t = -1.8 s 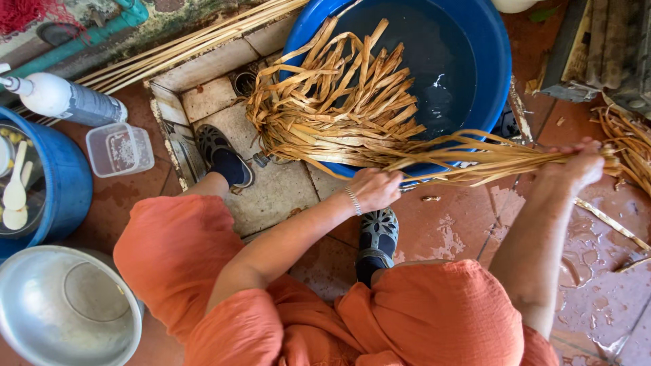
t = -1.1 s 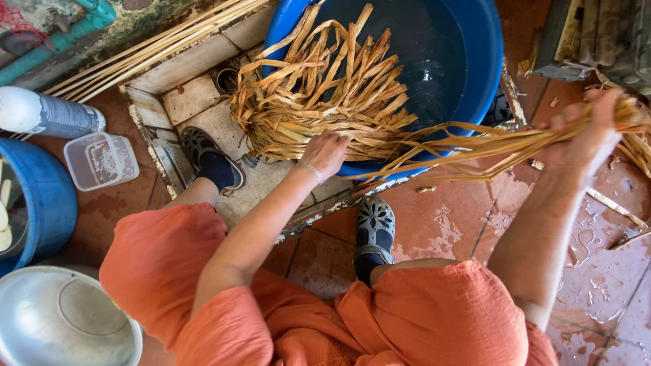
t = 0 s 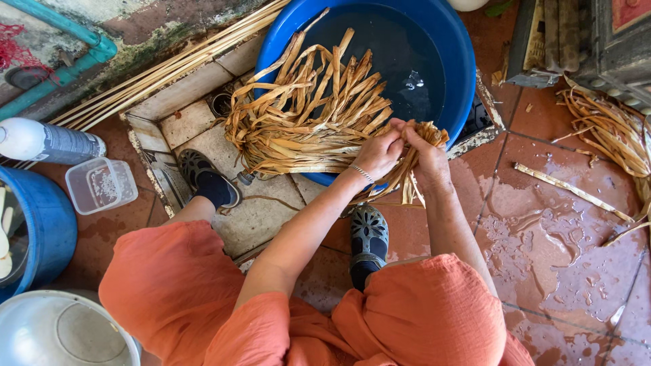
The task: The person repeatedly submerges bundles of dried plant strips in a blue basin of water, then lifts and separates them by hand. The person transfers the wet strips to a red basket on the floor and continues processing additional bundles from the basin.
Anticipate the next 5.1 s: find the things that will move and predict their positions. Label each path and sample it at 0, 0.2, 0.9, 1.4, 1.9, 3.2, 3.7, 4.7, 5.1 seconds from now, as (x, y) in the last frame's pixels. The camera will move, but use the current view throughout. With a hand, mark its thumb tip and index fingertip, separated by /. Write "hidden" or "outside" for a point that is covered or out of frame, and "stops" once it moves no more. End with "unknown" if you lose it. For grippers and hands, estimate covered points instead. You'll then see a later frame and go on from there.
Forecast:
thick bundle of tan plant strips: (409, 158) (416, 154) (464, 154) (491, 157) (456, 180) (405, 166) (403, 169) (476, 168) (429, 173)
left hand: (403, 140)/(405, 137) (421, 140)/(415, 147) (376, 186)/(370, 188) (341, 157)/(341, 148) (359, 141)/(357, 144) (398, 145)/(400, 143) (398, 152)/(400, 152) (382, 170)/(387, 173) (391, 148)/(394, 138)
right hand: (410, 128)/(405, 125) (424, 123)/(422, 124) (554, 133)/(540, 136) (575, 110)/(566, 123) (466, 128)/(469, 132) (407, 133)/(407, 129) (410, 132)/(412, 130) (508, 114)/(517, 112) (426, 129)/(426, 135)

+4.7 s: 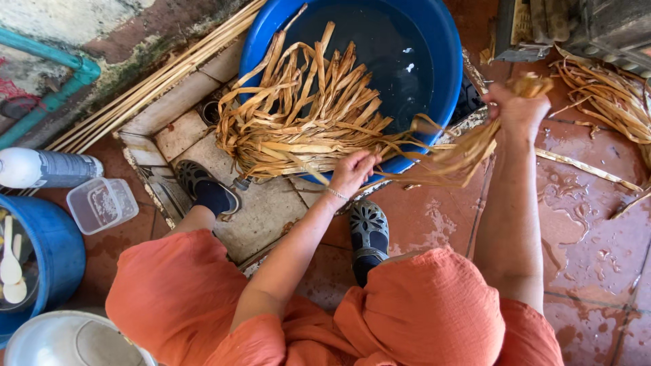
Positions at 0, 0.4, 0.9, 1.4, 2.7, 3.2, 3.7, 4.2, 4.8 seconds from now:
thick bundle of tan plant strips: (470, 147) (422, 158) (400, 155) (446, 140) (431, 145) (396, 149) (388, 141) (389, 149) (417, 115)
left hand: (374, 159)/(380, 161) (380, 135)/(383, 126) (396, 135)/(395, 147) (404, 162)/(399, 172) (337, 119)/(332, 101) (360, 194)/(364, 177) (371, 132)/(367, 120) (382, 123)/(380, 133) (402, 129)/(399, 136)
right hand: (497, 88)/(507, 85) (415, 113)/(415, 118) (405, 113)/(403, 115) (495, 95)/(485, 100) (435, 90)/(436, 89) (401, 103)/(395, 101) (386, 110)/(386, 102) (383, 110)/(380, 109) (431, 79)/(428, 82)

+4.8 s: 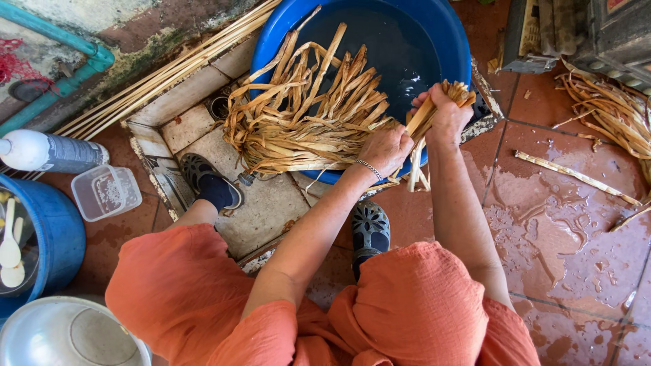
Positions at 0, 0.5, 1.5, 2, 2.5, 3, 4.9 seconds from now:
thick bundle of tan plant strips: (422, 120) (479, 130) (528, 132) (409, 157) (406, 144) (412, 139) outside
left hand: (407, 133)/(403, 141) (378, 178)/(370, 182) (344, 151)/(343, 143) (355, 132)/(351, 133) (394, 119)/(393, 110) (409, 109)/(399, 118) (329, 160)/(300, 122)
right hand: (438, 85)/(435, 88) (582, 76)/(567, 78) (574, 90)/(574, 90) (399, 110)/(390, 109) (401, 108)/(402, 97) (426, 90)/(420, 89) outside

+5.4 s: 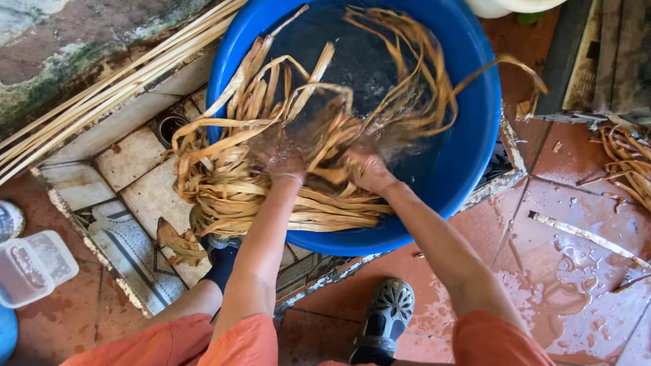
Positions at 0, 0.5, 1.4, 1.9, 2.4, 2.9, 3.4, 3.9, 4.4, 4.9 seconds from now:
thick bundle of tan plant strips: (412, 91) (416, 96) (491, 38) (584, 121) (426, 253) outside outside outside hidden hidden
left hand: (315, 169)/(301, 135) (321, 190)/(311, 169) (411, 158)/(399, 145) (537, 215)/(524, 204) (300, 161)/(314, 150) outside (577, 354)/(605, 353) (406, 229)/(420, 215) (322, 193)/(325, 185) (342, 189)/(344, 174)
right hand: (351, 169)/(348, 159) (374, 152)/(369, 132) unknown

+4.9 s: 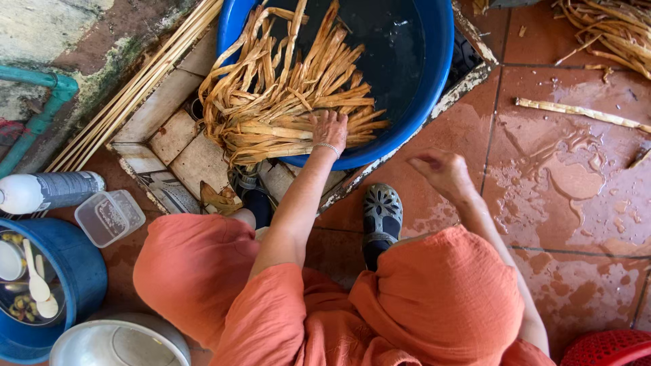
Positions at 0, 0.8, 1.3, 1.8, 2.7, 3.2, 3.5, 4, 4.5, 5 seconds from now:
thin bundle of tan plant strips: hidden (396, 113) (385, 124) (489, 136) (436, 162) (400, 176) (414, 141) (476, 135) (472, 141) (470, 136)
left hand: (345, 128)/(345, 115) (389, 123)/(388, 97) (471, 116)/(465, 114) (489, 142)/(474, 143) (354, 158)/(354, 148) (386, 130)/(389, 132) (413, 135)/(408, 135) (466, 141)/(452, 146) (404, 171)/(395, 174) (320, 176)/(319, 170)
right hand: (414, 163)/(414, 156) (422, 106)/(421, 117) (491, 105)/(467, 94) (587, 78)/(583, 88) (533, 92)/(527, 102) (430, 121)/(416, 119) (431, 110)/(415, 114) (533, 105)/(523, 112) (648, 81)/(637, 88) (593, 78)/(566, 83)

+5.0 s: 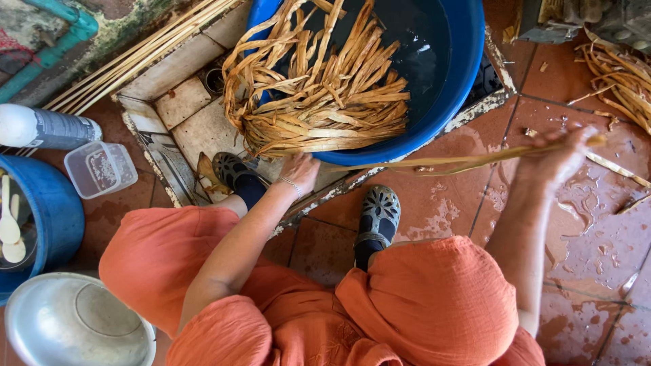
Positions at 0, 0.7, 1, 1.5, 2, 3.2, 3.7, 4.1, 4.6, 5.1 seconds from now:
thin bundle of tan plant strips: (473, 160) (416, 171) (421, 155) (427, 147) (472, 157) (419, 179) (405, 168) (418, 155) (469, 150) (477, 156)
left hand: (320, 171)/(320, 165) (393, 160)/(398, 142) (409, 151)/(406, 134) (433, 135)/(426, 135) (446, 163)/(440, 160) (354, 138)/(355, 131) (370, 161)/(372, 154) (418, 135)/(414, 139) (456, 160)/(445, 155) (401, 185)/(394, 181)
right hand: (597, 127)/(571, 127) (441, 124)/(428, 124) (438, 122)/(433, 118) (450, 118)/(446, 118) (556, 122)/(551, 124) (445, 128)/(440, 132) (428, 124)/(421, 122) (429, 126)/(418, 121) (510, 128)/(509, 129) (611, 129)/(607, 127)

